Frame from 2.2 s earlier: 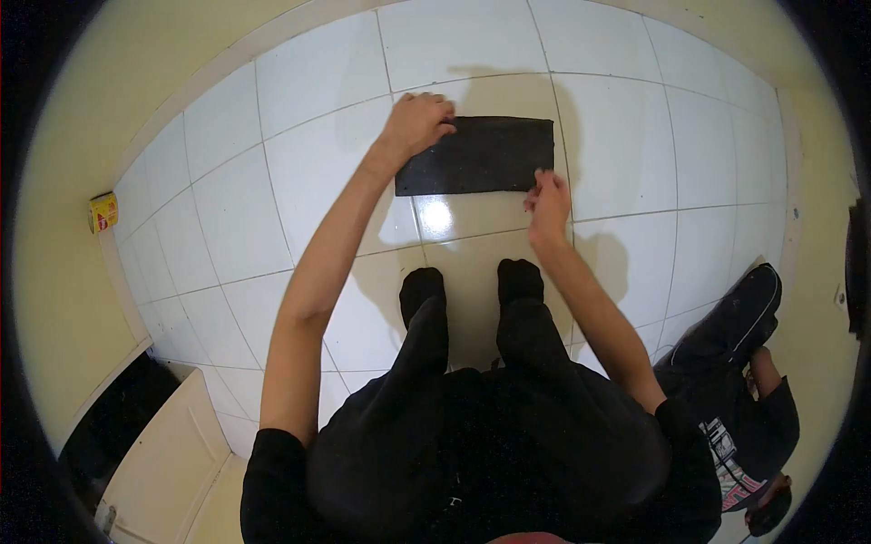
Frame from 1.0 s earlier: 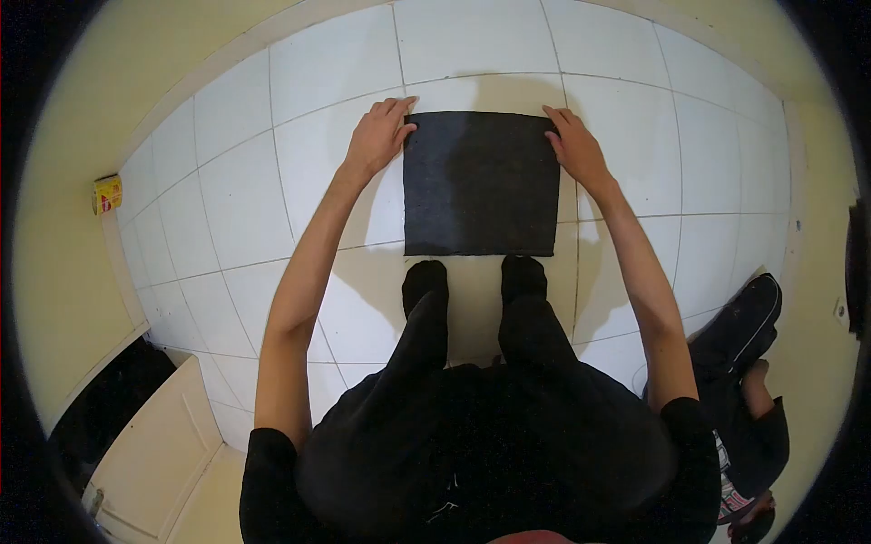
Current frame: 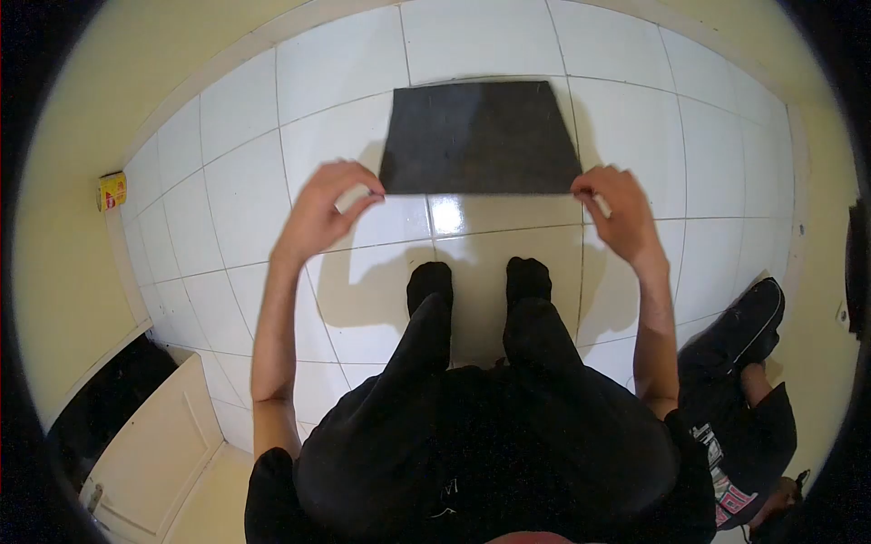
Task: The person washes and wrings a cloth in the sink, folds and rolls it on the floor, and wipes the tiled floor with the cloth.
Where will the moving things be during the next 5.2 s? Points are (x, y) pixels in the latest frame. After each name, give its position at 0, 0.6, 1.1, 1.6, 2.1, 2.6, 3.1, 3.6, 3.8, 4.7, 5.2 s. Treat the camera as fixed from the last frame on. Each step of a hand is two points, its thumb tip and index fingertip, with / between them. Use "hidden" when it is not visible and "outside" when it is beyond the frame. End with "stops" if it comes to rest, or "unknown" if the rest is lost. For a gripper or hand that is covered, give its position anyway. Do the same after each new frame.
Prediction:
dark gray cloth: (478, 139) (478, 171) (480, 165) (477, 156) (485, 160) (492, 181) (464, 204) (593, 275) (629, 392) (516, 152) (626, 287)
left hand: (378, 200)/(375, 191) (388, 146)/(384, 127) (465, 141)/(469, 123) (459, 132)/(459, 114) (489, 172)/(484, 137) (502, 147)/(500, 140) (465, 204)/(446, 177) (507, 280)/(519, 247) (447, 253)/(454, 232) (491, 249)/(502, 225) (380, 224)/(380, 202)
right hand: (582, 197)/(581, 190) (558, 130)/(554, 121) (497, 206)/(492, 206) (509, 183)/(515, 182) (499, 168)/(500, 146) (551, 182)/(484, 176) (484, 200)/(473, 194) (600, 268)/(602, 257) (636, 383)/(635, 389) (507, 162)/(512, 150) (623, 289)/(630, 280)

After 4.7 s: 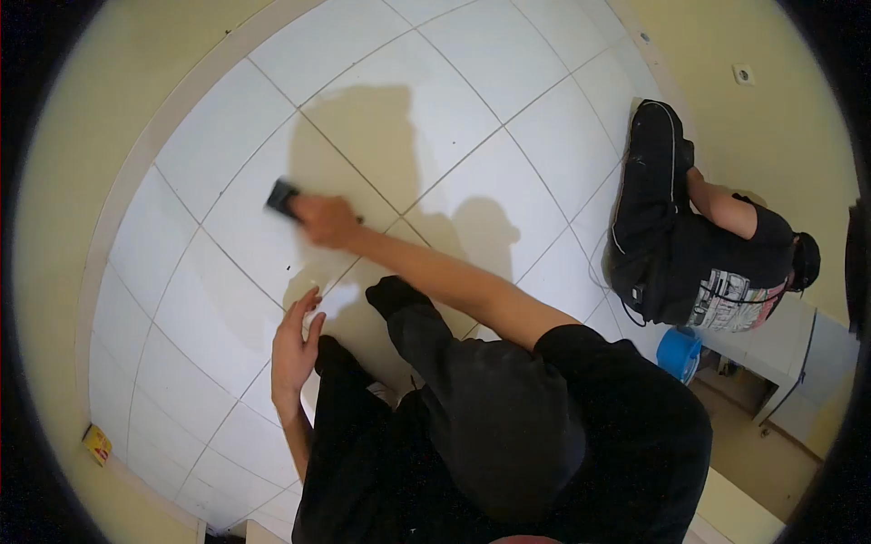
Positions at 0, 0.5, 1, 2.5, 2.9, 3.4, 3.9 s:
dark gray cloth: (302, 208) (488, 232) (551, 323) (546, 223) (364, 137) (273, 271) (496, 253)
left hand: (321, 315)/(315, 289) (249, 350)/(239, 332) (266, 386)/(220, 362) stops
right hand: (300, 222)/(298, 209) (485, 236)/(487, 222) (561, 306)/(566, 311) (543, 207)/(554, 206) (357, 151)/(365, 148) (277, 282)/(261, 260) (486, 271)/(499, 249)

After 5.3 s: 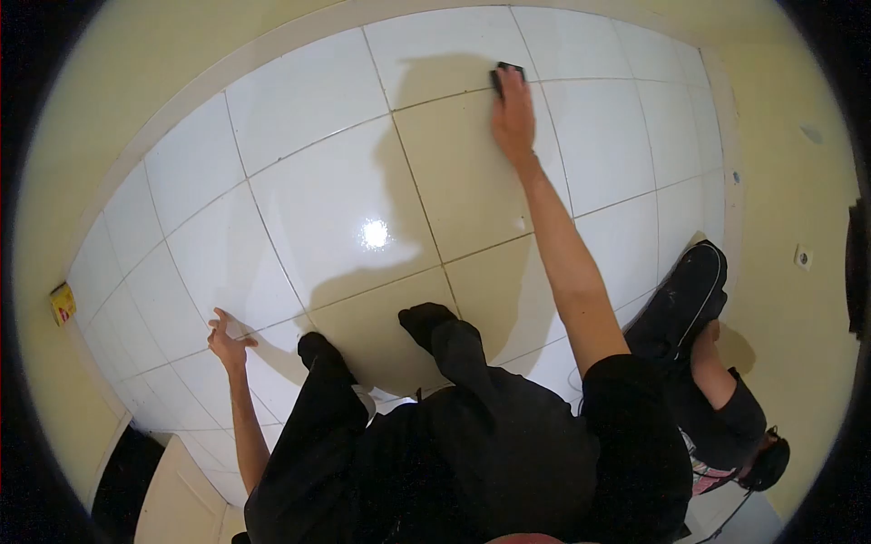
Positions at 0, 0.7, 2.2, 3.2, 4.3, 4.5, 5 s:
dark gray cloth: (509, 90) (429, 240) (359, 111) (502, 49) (504, 58) (517, 46) (509, 59)
right hand: (499, 97)/(501, 71) (434, 254)/(409, 236) (359, 129)/(340, 106) (495, 52)/(495, 32) (501, 65)/(491, 47) (506, 45)/(505, 27) (502, 64)/(499, 44)

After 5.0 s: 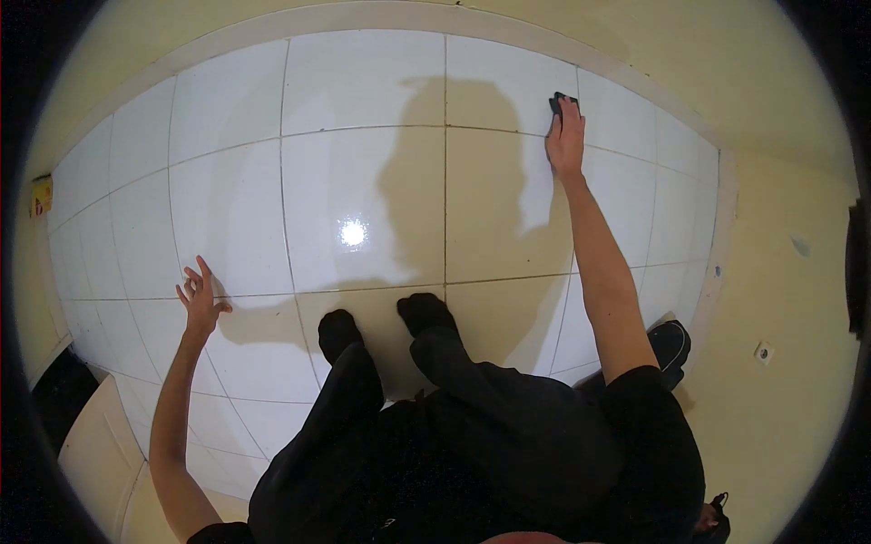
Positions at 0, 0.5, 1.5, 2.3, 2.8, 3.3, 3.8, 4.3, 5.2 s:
dark gray cloth: (563, 116) (560, 114) (558, 116) (556, 111) (535, 132) (535, 116) (555, 109) stops
left hand: (223, 312)/(199, 258) (224, 312)/(198, 257) (223, 313)/(197, 256) (292, 297)/(317, 265) (398, 329)/(419, 330) (382, 352)/(416, 356) (400, 357)/(409, 351) (417, 345)/(422, 351) (417, 343)/(422, 349)
right hand: (556, 118)/(559, 99) (552, 113)/(555, 95) (549, 117)/(554, 99) (546, 113)/(553, 94) (531, 140)/(530, 117) (524, 122)/(529, 102) (540, 110)/(551, 91) (545, 109)/(552, 91) (550, 112)/(552, 96)

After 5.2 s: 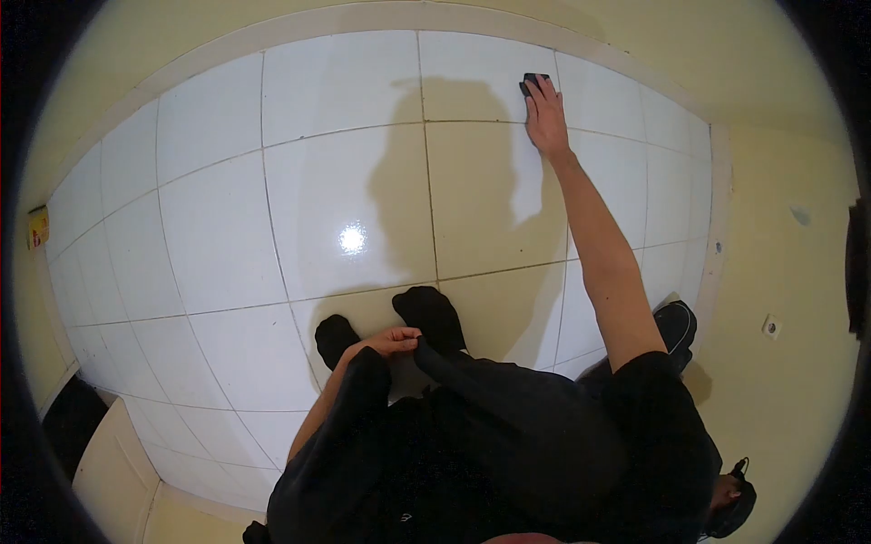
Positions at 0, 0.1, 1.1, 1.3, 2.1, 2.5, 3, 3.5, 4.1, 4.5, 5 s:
dark gray cloth: (538, 95) (541, 98) (545, 105) (547, 94) (530, 78) (508, 124) (541, 69) (507, 118) (560, 77) (373, 121) (395, 159)
left hand: (414, 343)/(419, 348) (413, 342)/(418, 348) (412, 344)/(416, 347) (413, 344)/(417, 348) (411, 345)/(414, 348) (410, 344)/(415, 349) (410, 341)/(415, 346) (414, 343)/(417, 346) (406, 347)/(415, 349) (413, 343)/(416, 350) (409, 327)/(409, 329)
right hand: (531, 98)/(531, 81) (533, 102)/(533, 85) (536, 112)/(536, 90) (531, 94)/(540, 77) (515, 74)/(527, 58) (503, 136)/(499, 111) (526, 61)/(538, 50) (500, 127)/(497, 104) (549, 70)/(556, 62) (367, 91)/(354, 86) (403, 117)/(382, 118)

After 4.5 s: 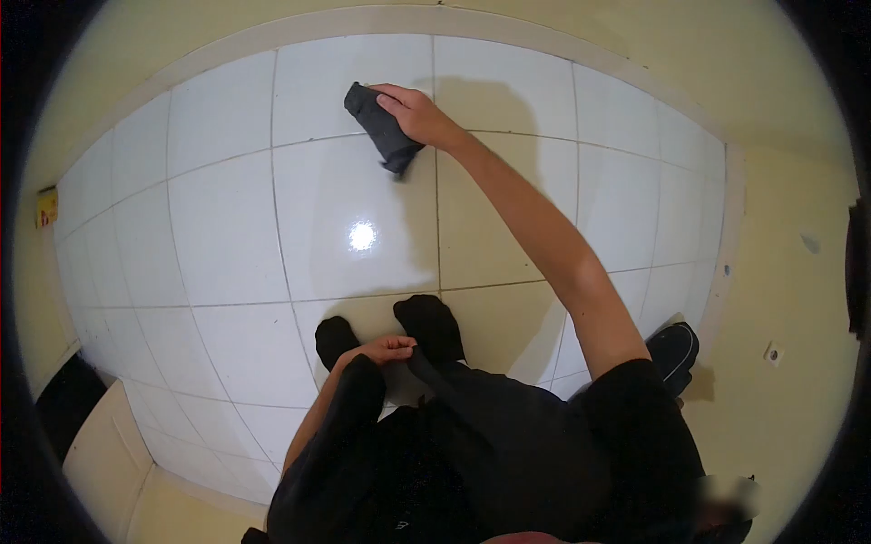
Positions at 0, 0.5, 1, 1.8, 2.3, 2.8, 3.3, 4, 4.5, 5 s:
dark gray cloth: (382, 128) (402, 169) (413, 221) (425, 213) (558, 196) (570, 166) (539, 68) (539, 80) (554, 70) (546, 76)
left hand: (412, 351)/(414, 357) (407, 336)/(408, 338) (374, 214)/(373, 199) (288, 210)/(287, 204) (197, 272)/(190, 262) (372, 346)/(381, 335) (368, 343)/(375, 329) stops
right hand: (378, 97)/(366, 91) (411, 127)/(391, 126) (423, 182)/(402, 177) (436, 176)/(418, 172) (572, 174)/(572, 159) (560, 163)/(567, 141) (529, 65)/(536, 54) (532, 80)/(533, 64) (543, 68)/(549, 57) (542, 70)/(543, 57)

